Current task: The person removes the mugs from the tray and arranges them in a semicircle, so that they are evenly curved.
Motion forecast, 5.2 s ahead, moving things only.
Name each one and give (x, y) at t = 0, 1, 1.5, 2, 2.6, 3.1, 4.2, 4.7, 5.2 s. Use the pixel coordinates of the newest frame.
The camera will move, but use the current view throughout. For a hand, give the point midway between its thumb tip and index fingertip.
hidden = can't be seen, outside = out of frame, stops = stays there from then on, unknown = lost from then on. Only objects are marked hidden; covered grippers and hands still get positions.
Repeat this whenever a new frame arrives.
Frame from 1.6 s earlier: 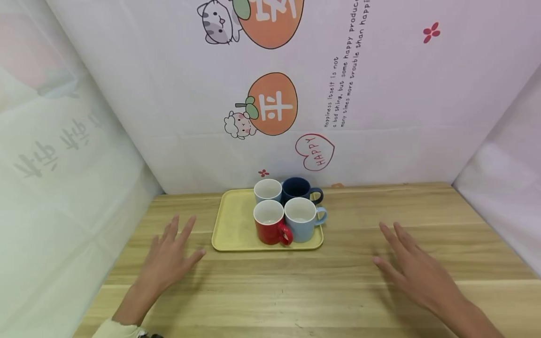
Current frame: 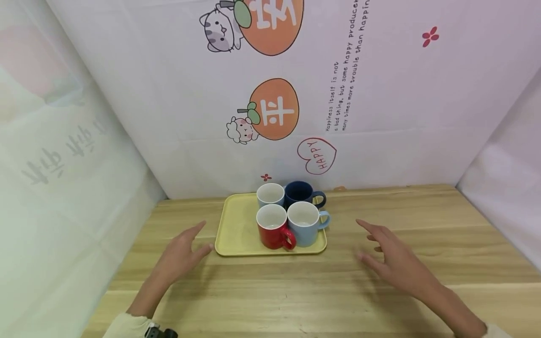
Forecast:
left hand: (212, 233) (216, 229) (219, 231) (220, 232) (220, 230) (222, 231) (224, 232) (224, 237) (223, 239)
right hand: (361, 237) (356, 228) (354, 223) (350, 220) (347, 215) (343, 214) (333, 211) (329, 212) (326, 212)

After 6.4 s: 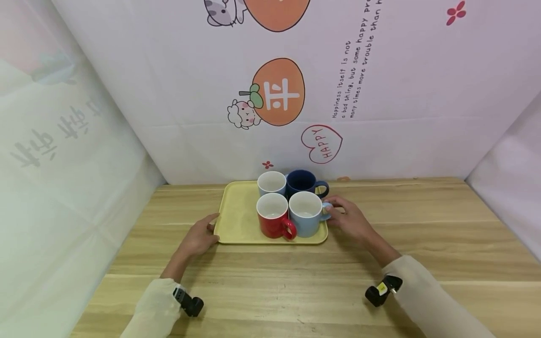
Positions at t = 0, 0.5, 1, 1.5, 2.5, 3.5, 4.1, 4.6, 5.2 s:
light blue mug with white interior: (305, 213) (308, 213) (311, 215) (317, 216) (323, 227) (313, 275) (302, 296) (293, 311) (289, 337)
right hand: (329, 205) (333, 207) (337, 208) (344, 209) (352, 222) (342, 268) (336, 293) (331, 312) (332, 337)

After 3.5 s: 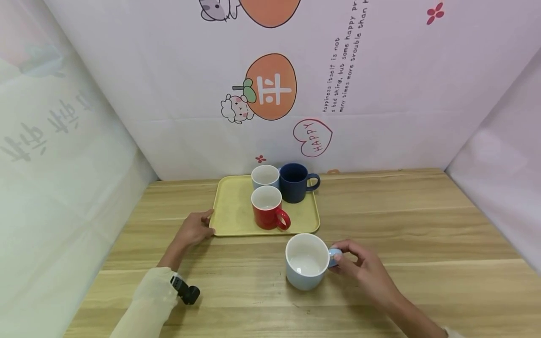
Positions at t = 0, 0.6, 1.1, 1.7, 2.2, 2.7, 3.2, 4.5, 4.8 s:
light blue mug with white interior: (307, 261) (297, 281) (290, 295) (286, 319) (279, 326) (269, 332) stops
right hand: (334, 254) (329, 276) (325, 293) (326, 317) (320, 324) (312, 334) outside (317, 316) (320, 299)

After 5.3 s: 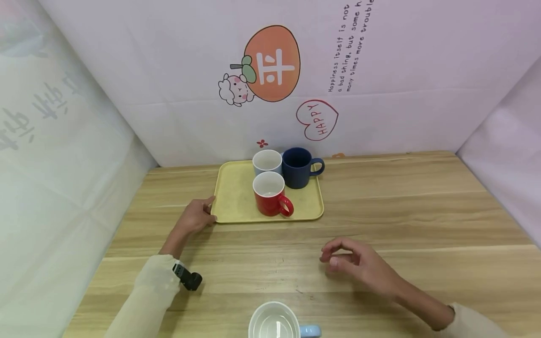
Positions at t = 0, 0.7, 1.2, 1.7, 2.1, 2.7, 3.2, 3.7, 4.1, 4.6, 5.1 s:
right hand: (332, 255) (336, 213) (332, 201) (335, 187) (337, 176) (340, 164) (337, 157) (329, 156) (322, 156) stops

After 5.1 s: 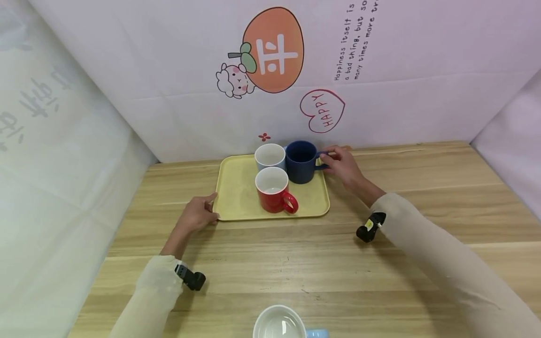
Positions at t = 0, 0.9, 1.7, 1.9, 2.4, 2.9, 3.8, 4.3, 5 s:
dark blue mug: (301, 161) (304, 163) (308, 164) (311, 163) (317, 168) (321, 179) (329, 199) (329, 219) (327, 236)
right hand: (327, 154) (331, 157) (337, 157) (340, 158) (347, 161) (352, 170) (361, 193) (364, 212) (360, 227)

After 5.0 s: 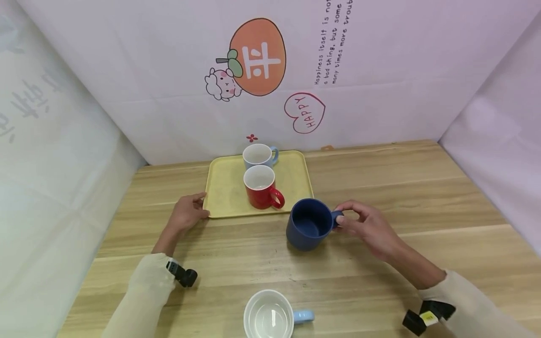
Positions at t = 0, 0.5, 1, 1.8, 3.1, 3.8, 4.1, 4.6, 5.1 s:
dark blue mug: (309, 223) (306, 228) (301, 239) (300, 261) (300, 278) stops
right hand: (340, 216) (338, 221) (333, 233) (333, 254) (332, 272) (334, 275) (335, 269) (335, 248) (330, 233)

